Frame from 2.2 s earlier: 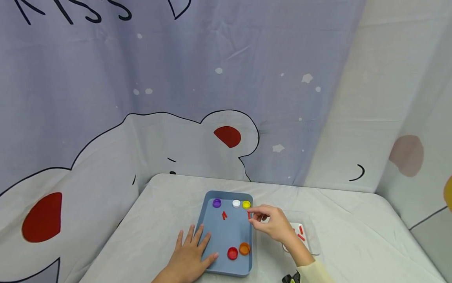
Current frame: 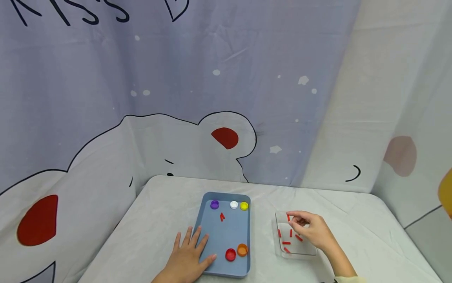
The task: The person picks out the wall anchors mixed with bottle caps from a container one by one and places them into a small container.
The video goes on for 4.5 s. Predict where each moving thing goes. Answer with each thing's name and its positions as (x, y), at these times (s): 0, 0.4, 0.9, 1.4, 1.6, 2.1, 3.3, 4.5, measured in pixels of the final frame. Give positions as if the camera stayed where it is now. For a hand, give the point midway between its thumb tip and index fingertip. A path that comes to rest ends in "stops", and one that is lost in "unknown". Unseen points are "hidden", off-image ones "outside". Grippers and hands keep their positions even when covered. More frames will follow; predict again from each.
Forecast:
small red wall anchor: (288, 218) (291, 217) (283, 234) stops
right hand: (285, 218) (288, 217) (288, 215) (275, 212) (267, 211) (253, 210) (225, 211) (220, 215)

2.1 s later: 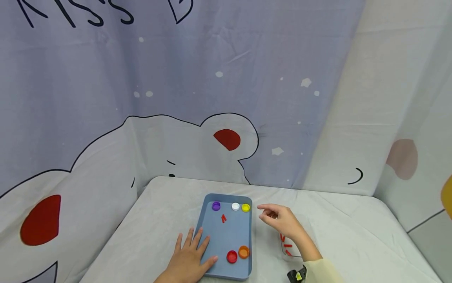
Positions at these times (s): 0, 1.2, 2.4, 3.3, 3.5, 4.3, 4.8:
right hand: (255, 211) (227, 213) (222, 217) (223, 218) (223, 218) (226, 218) (230, 220)

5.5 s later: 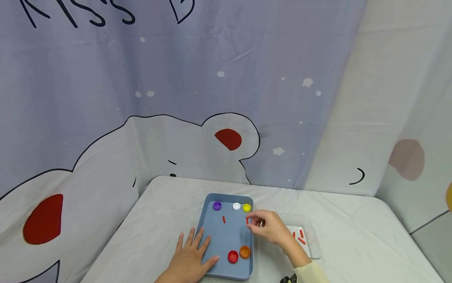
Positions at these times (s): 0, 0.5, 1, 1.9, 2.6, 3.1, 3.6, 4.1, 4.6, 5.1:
small red wall anchor: (247, 221) (263, 224) (276, 227) (301, 228) (296, 223) (289, 237) stops
right hand: (244, 221) (259, 224) (273, 227) (297, 228) (293, 220) (283, 216) (255, 212) (235, 212) (227, 214) (222, 217)

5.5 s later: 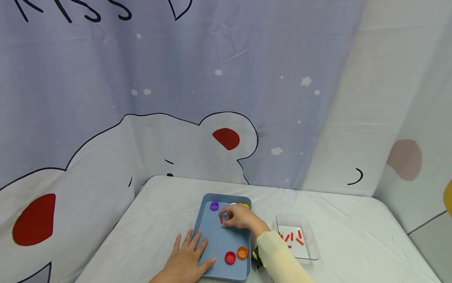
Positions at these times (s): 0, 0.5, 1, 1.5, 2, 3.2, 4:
small red wall anchor: (221, 220) (221, 220) (221, 220) (223, 214) (233, 212) (278, 221) (289, 222)
right hand: (219, 219) (219, 220) (219, 219) (220, 215) (230, 214) (274, 222) (286, 222)

